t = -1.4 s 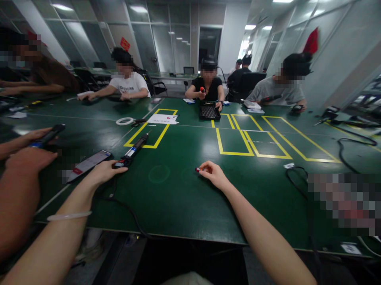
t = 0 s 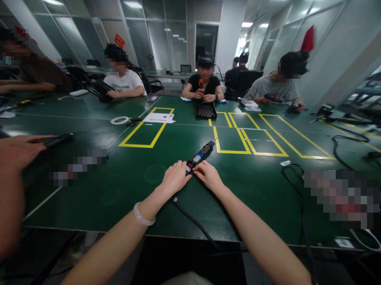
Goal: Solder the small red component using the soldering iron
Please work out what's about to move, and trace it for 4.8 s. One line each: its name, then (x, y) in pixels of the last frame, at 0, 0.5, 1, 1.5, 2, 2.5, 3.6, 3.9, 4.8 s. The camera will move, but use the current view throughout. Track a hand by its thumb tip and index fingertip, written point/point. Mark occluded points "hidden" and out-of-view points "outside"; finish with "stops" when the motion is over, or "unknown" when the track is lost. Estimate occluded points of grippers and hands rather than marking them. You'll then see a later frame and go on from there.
black and blue corded soldering iron: (199, 157) (200, 156) (184, 151) (135, 150) (132, 151) (128, 153) stops
small red component: (193, 169) (194, 169) (172, 166) (125, 166) (152, 166) (185, 166) (194, 166) stops
left hand: (191, 175)/(187, 166) (196, 171)/(188, 158) (176, 168)/(168, 159) (130, 167)/(118, 167) (124, 162)/(117, 163) (190, 160)/(193, 154) (195, 168)/(195, 167) (194, 169)/(195, 168) (127, 166)/(114, 158)
right hand: (195, 172)/(194, 172) (197, 169)/(195, 170) (201, 168)/(198, 169) (200, 169)/(197, 171) (199, 170)/(197, 171) (197, 170)/(195, 167) (197, 167)/(197, 165) (196, 170)/(197, 166) (196, 170)/(199, 168)

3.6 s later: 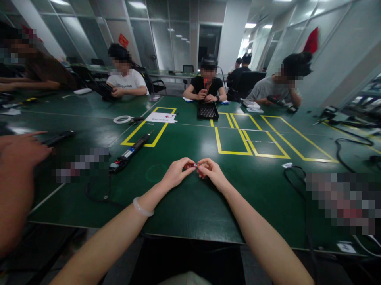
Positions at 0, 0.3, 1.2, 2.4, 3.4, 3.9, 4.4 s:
black and blue corded soldering iron: (129, 153) (129, 153) (129, 153) (188, 156) (205, 157) (206, 157) (171, 153)
small red component: (196, 166) (196, 166) (196, 168) (194, 171) (194, 171) (196, 170) (158, 166)
left hand: (196, 168)/(196, 167) (196, 169)/(196, 168) (129, 164)/(116, 157) (179, 174)/(175, 168) (195, 176)/(191, 167) (197, 172)/(190, 163) (162, 168)/(154, 160)
right hand: (199, 167)/(198, 165) (197, 170)/(199, 166) (197, 170)/(200, 168) (196, 174)/(197, 171) (197, 173)/(196, 175) (201, 170)/(198, 167) (201, 170)/(198, 170)

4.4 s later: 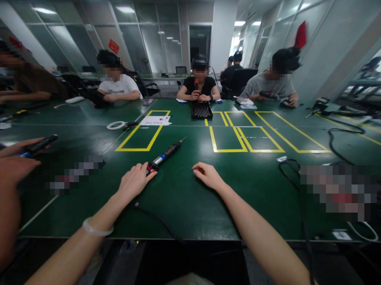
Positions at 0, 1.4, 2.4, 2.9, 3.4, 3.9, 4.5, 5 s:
black and blue corded soldering iron: (164, 156) (122, 158) (122, 158) (122, 158) (122, 158) (123, 157) (144, 157) (190, 156)
small red component: (152, 170) (159, 165) (192, 168) stops
left hand: (156, 172)/(148, 165) (160, 158)/(163, 159) (190, 169)/(193, 163) (189, 169)/(189, 167) (177, 165)/(178, 159) (119, 174)/(110, 170) (144, 174)/(136, 169) (186, 176)/(180, 168)

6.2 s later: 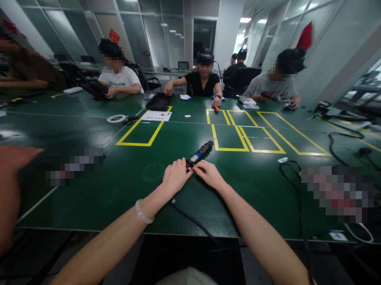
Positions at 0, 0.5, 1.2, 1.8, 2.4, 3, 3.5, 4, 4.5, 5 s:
black and blue corded soldering iron: (198, 155) (172, 152) (128, 150) (129, 150) (126, 154) stops
small red component: (192, 169) (160, 167) (118, 165) (155, 166) (192, 167) stops
left hand: (193, 171)/(185, 160) (165, 169)/(156, 161) (124, 166)/(111, 163) (132, 161)/(128, 160) (192, 169)/(195, 158) (192, 171)/(194, 168) (194, 171)/(194, 168) (194, 171)/(193, 170) (193, 171)/(193, 169) (188, 166)/(189, 164)

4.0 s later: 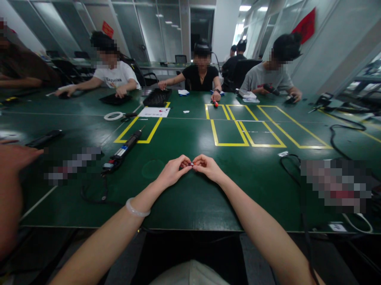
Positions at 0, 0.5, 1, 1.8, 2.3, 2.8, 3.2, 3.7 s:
black and blue corded soldering iron: (122, 151) (122, 151) (122, 151) (123, 149) (158, 149) (195, 153) stops
left hand: (193, 167)/(192, 166) (192, 167)/(192, 165) (187, 162)/(188, 159) (123, 167)/(113, 162) (156, 167)/(149, 160) (188, 172)/(185, 164) (189, 172)/(185, 164) (191, 167)/(183, 158)

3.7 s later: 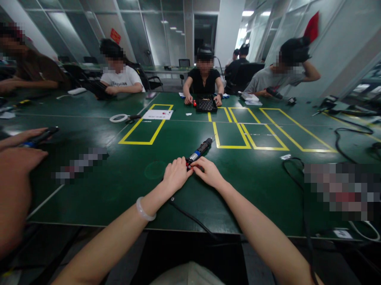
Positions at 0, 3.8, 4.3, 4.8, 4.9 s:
black and blue corded soldering iron: (198, 154) (124, 153) stops
small red component: (190, 167) (120, 165) stops

